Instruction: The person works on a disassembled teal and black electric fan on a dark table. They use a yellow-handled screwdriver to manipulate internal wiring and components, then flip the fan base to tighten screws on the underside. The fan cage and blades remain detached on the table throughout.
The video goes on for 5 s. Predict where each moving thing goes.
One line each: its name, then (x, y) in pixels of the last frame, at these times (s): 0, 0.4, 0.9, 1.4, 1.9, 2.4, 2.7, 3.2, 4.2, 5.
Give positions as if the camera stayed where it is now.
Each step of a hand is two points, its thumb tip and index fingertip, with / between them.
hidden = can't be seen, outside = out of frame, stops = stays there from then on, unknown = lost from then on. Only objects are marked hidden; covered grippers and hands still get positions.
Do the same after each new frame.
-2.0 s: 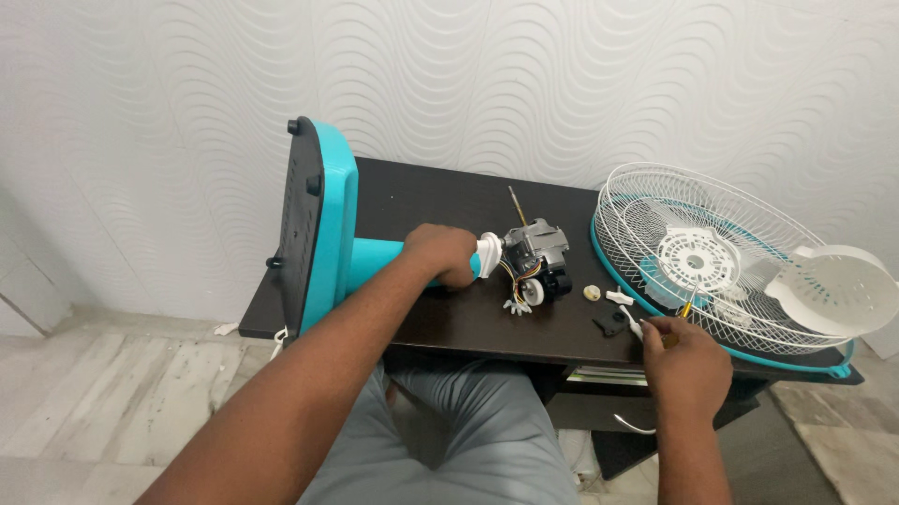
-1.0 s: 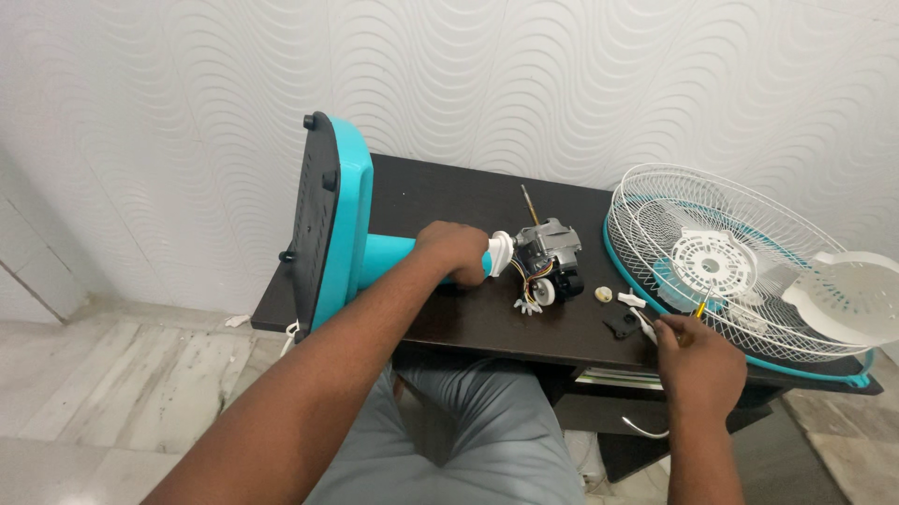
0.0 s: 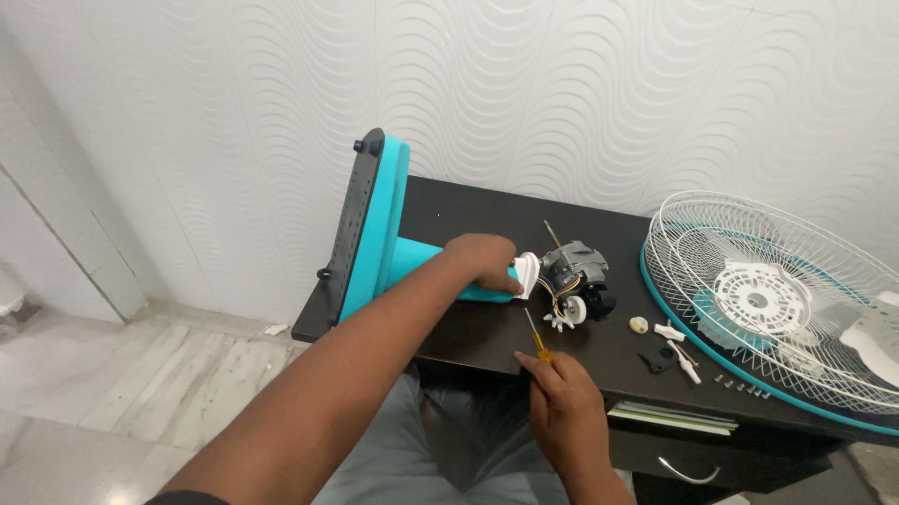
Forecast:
teal fan base with black underside: (382, 241) (375, 222) (366, 219) (364, 222) (368, 224) (367, 225) (366, 228) (369, 228) (397, 233) (397, 234)
yellow-handled screwdriver: (541, 346) (495, 329) (492, 292) (518, 332) (538, 341) (757, 380) (733, 374) (650, 353) (552, 272) (573, 271)
metal fan motor with wires: (576, 275) (576, 275) (576, 275) (576, 275) (576, 275) (576, 275) (576, 275) (576, 275) (576, 275) (587, 235)
white plastic neck joint: (525, 275) (529, 262) (526, 263) (525, 273) (532, 287) (534, 289) (535, 288) (532, 286) (536, 261) (552, 259)
left hand: (516, 294)/(503, 271) (523, 265)/(522, 243) (519, 261)/(519, 245) (513, 274)/(513, 251) (516, 293)/(511, 277) (516, 295)/(511, 274) (515, 295)/(511, 273) (515, 294)/(509, 277) (534, 243)/(529, 239) (339, 200)/(318, 196)
right hand: (535, 377)/(523, 353) (483, 367)/(484, 336) (474, 324)/(480, 290) (536, 357)/(519, 347) (547, 370)/(534, 355) (731, 398)/(739, 383) (718, 387)/(717, 373) (633, 370)/(633, 350) (526, 295)/(535, 269) (549, 289)/(557, 268)

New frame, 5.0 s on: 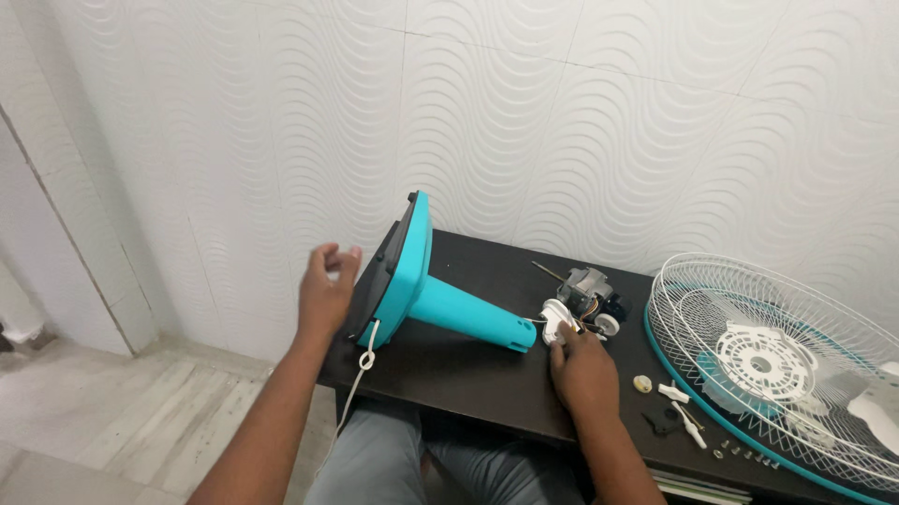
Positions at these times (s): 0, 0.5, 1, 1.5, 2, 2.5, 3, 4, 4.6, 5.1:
teal fan base with black underside: (409, 283) (452, 300) (511, 313) (513, 321) (502, 314) (522, 322) (522, 323) (541, 330) (547, 333) (545, 326)
yellow-handled screwdriver: (577, 328) (569, 326) (598, 330) (612, 327) (602, 348) (618, 351) (593, 348) (516, 338) (509, 327) (502, 327)
metal fan motor with wires: (590, 297) (576, 249) stops
white plastic neck joint: (556, 320) (587, 311) (587, 311) (587, 311) (587, 311) hidden hidden hidden hidden hidden
left hand: (357, 250)/(337, 245) (426, 314)/(394, 300) (490, 321)/(444, 277) (482, 304)/(462, 270) (472, 318)/(437, 304) (474, 329)/(456, 318) (472, 332)/(457, 325) (492, 360)/(476, 316) (494, 363)/(481, 325) (493, 356)/(479, 318)
right hand: (554, 344)/(562, 324) (562, 337)/(552, 319) (572, 361)/(578, 318) (578, 339)/(591, 317) (580, 351)/(618, 322) (600, 337)/(601, 325) (620, 339)/(621, 330) (498, 328)/(508, 311) (493, 322)/(505, 308) (484, 323)/(500, 308)

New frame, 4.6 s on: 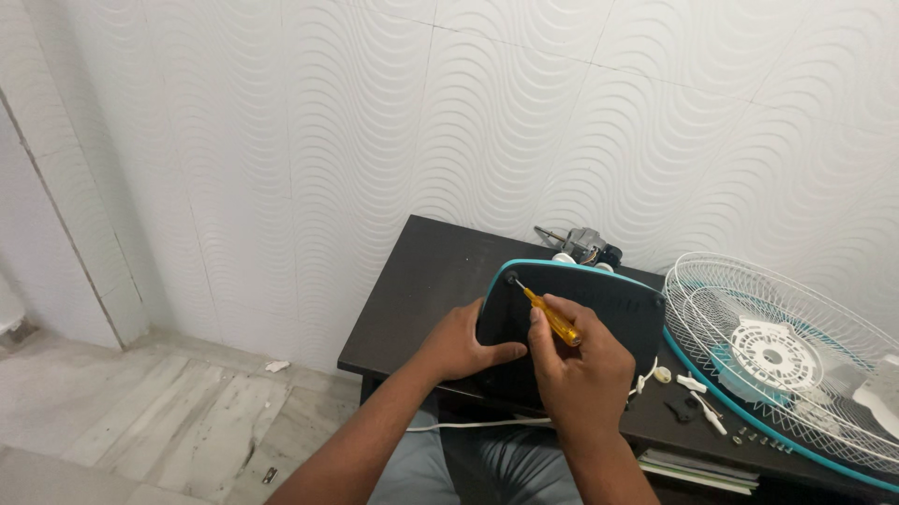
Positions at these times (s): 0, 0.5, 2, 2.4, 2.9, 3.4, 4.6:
yellow-handled screwdriver: (552, 317) (544, 317) (535, 303) (536, 306) (537, 301) (532, 313) (537, 317)
right hand: (536, 312)/(548, 299) (527, 313)/(542, 299) (523, 302)/(534, 284) (522, 294)/(538, 306) (526, 298)/(551, 303) (508, 305)/(523, 301) (522, 310)/(533, 303)

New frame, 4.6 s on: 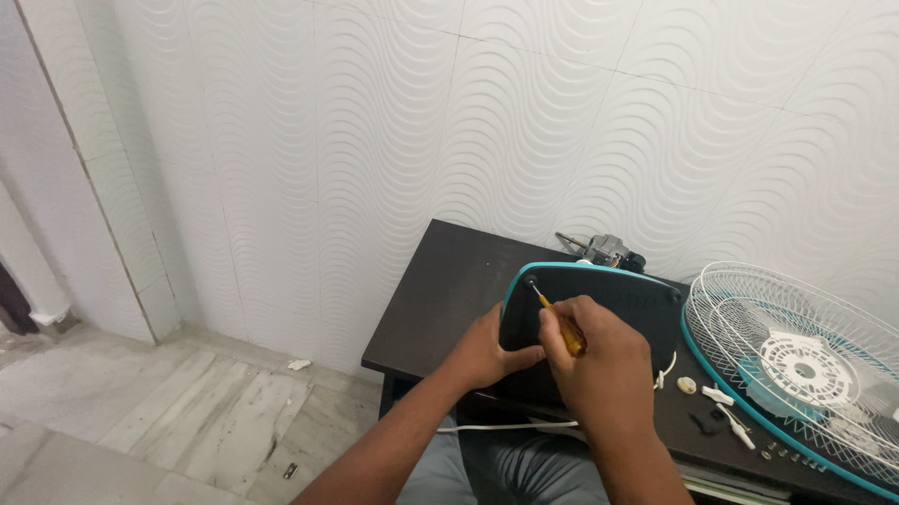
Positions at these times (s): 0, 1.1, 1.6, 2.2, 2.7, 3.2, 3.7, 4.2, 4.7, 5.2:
teal fan base with black underside: (591, 330) (591, 331) (594, 330) (595, 330) (597, 332) (598, 331) (603, 332) (590, 334) (623, 332) (623, 332)
yellow-handled screwdriver: (562, 324) (562, 319) (559, 318) (559, 319) (561, 326) (556, 320) (558, 326) (580, 338) (596, 367) (627, 417)
black rubber foot: (530, 279) (530, 279) (530, 279) (532, 278) (535, 281) (533, 282) (533, 279) (520, 281) (538, 372) (590, 432)
left hand: (545, 357)/(528, 313) (545, 360)/(521, 301) (541, 317)/(520, 250) (530, 285)/(532, 267) (536, 287)/(532, 270) (531, 285)/(532, 270) (531, 286)/(533, 272) (523, 290)/(518, 274) (544, 380)/(543, 365) (581, 430)/(599, 430)
right hand: (546, 316)/(558, 310) (552, 316)/(560, 307) (545, 321)/(547, 295) (545, 313)/(554, 302) (545, 312)/(557, 309) (540, 312)/(553, 301) (552, 336)/(546, 313) (562, 364)/(563, 340) (564, 384)/(567, 368) (597, 447)/(601, 419)

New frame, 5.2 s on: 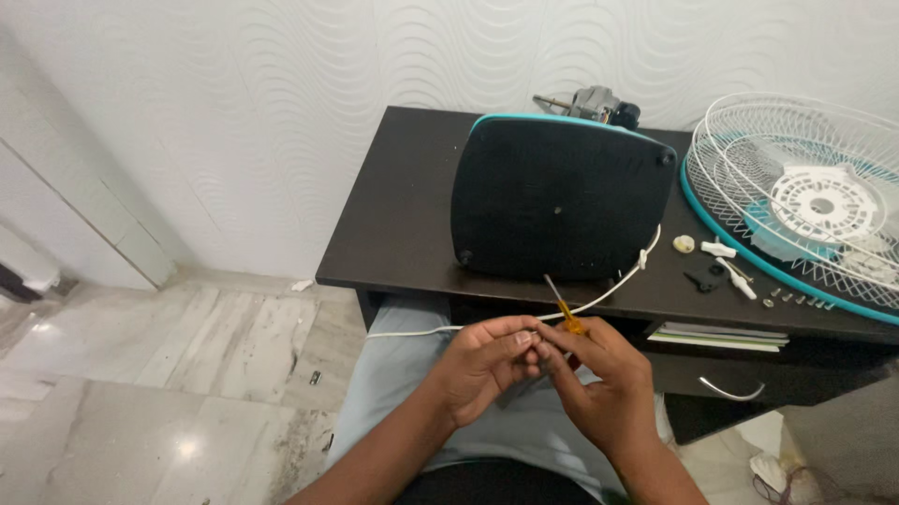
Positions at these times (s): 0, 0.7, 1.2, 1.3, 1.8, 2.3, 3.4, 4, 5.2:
teal fan base with black underside: (559, 203) (559, 203) (559, 203) (559, 203) (559, 203) (559, 203) (559, 203) (508, 234) (522, 235)
yellow-handled screwdriver: (569, 314) (603, 334) (609, 336) (611, 339) (641, 327) (798, 290) (823, 271) (554, 337) (459, 326)
black rubber foot: (535, 337) (552, 350) (563, 355) (564, 359) (587, 361) hidden (718, 324) stops
left hand: (526, 337)/(546, 332) (549, 355)/(570, 345) (562, 360)/(574, 349) (563, 360)/(575, 350) (575, 359)/(579, 365) (394, 271)/(400, 276) (351, 243)/(359, 245) (405, 231)/(421, 235) (453, 254)/(442, 258)
right hand: (542, 351)/(542, 322) (559, 363)/(568, 347) (562, 369)/(573, 359) (565, 370)/(577, 364) (599, 362)/(609, 368) (761, 334)/(770, 322) (798, 316)/(790, 289) (552, 368)/(564, 323) (477, 339)/(463, 319)

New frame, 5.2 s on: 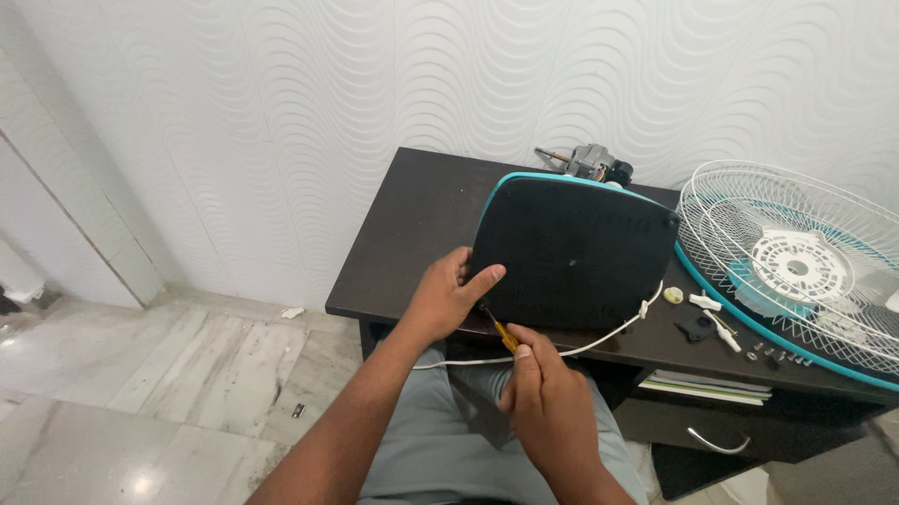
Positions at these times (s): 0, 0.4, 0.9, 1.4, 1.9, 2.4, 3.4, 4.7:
yellow-handled screwdriver: (506, 338) (500, 344) (496, 373) (490, 372) (487, 360) (497, 363) (508, 364) (521, 355)
left hand: (503, 268)/(488, 271) (501, 268)/(485, 273) (501, 272)/(487, 278) (504, 272)/(487, 278) (505, 274)/(488, 273) (505, 275)/(486, 274) (496, 275)/(469, 249) (495, 318)/(491, 306)
right hand: (524, 352)/(508, 331) (513, 350)/(491, 354) (503, 352)/(478, 370) (493, 352)/(480, 373) (494, 343)/(473, 354) (496, 343)/(476, 347) (497, 370)/(504, 343) (506, 353)/(514, 337)

